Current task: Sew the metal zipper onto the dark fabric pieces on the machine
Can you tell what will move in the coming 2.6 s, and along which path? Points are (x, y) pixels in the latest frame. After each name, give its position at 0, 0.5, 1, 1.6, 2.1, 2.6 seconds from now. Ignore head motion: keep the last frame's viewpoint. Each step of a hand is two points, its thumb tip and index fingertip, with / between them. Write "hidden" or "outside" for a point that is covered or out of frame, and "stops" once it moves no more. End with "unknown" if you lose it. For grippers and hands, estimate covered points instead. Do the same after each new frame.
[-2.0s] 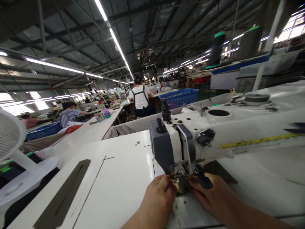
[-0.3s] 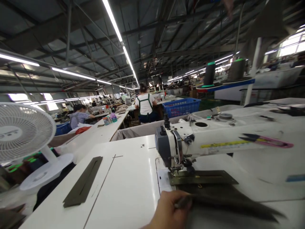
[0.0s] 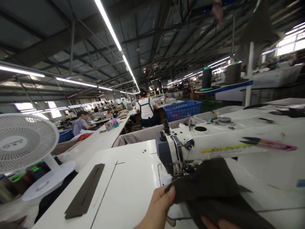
dark fabric piece with metal zipper and slotted facing: (214, 193) (214, 197) (214, 200) (221, 195) (229, 204) (223, 200)

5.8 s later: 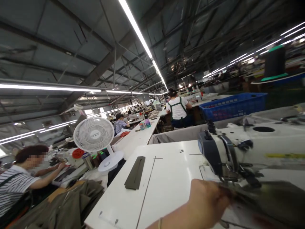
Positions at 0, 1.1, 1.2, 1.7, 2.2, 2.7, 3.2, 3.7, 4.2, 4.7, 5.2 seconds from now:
dark fabric piece with metal zipper and slotted facing: (264, 205) (274, 213) (286, 220) (280, 220) (280, 214) (284, 223) (285, 221) (286, 207) (298, 227) outside (288, 212)
left hand: (231, 204)/(239, 204) (232, 201)/(241, 205) (232, 200)/(239, 206) (233, 203)/(234, 206) (229, 196)/(229, 203) (239, 207)/(234, 206) (238, 208)/(237, 205) (235, 217)/(231, 195) (234, 215)/(244, 204) (237, 216)/(246, 204) (231, 208)/(242, 197)

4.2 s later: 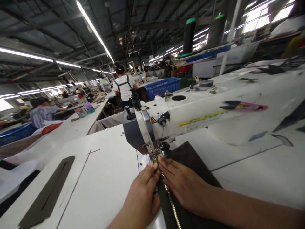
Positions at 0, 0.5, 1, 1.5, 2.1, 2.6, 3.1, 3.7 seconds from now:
dark fabric piece with metal zipper and slotted facing: (188, 175) (191, 174) (185, 167) (178, 164) (178, 158) (177, 160) (177, 163) (180, 164)
left hand: (155, 190)/(162, 173) (157, 190)/(163, 173) (153, 184)/(161, 168) (158, 187)/(159, 182) (155, 174)/(159, 172) (154, 172)/(159, 170) (156, 183)/(160, 178) (156, 182)/(160, 182)
right hand: (165, 179)/(156, 166) (163, 179)/(156, 167) (165, 172)/(156, 168) (168, 185)/(160, 172) (163, 166)/(152, 163) (160, 157)/(158, 160) (167, 187)/(156, 173) (173, 186)/(160, 180)

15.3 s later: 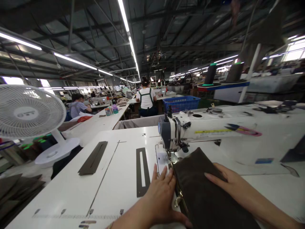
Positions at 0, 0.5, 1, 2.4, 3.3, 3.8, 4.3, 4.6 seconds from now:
dark fabric piece with metal zipper: (207, 194) (205, 185) (204, 191) (199, 183) (200, 175) (203, 174) (203, 179) (202, 178)
olive slotted facing strip: (142, 171) (142, 171) (142, 171) (151, 190) (172, 183) (168, 176) (168, 180) (174, 185)
left hand: (197, 228)/(182, 171) (191, 219)/(177, 166) (194, 219)/(177, 167) (142, 182)/(152, 177) (171, 178)/(174, 171) unknown
right hand: (204, 172)/(200, 166) (183, 189)/(176, 168) (205, 223)/(192, 201) (182, 187)/(175, 170) (185, 183)/(176, 165) (181, 174)/(173, 164) (181, 178)/(176, 165) (185, 184)/(175, 169)

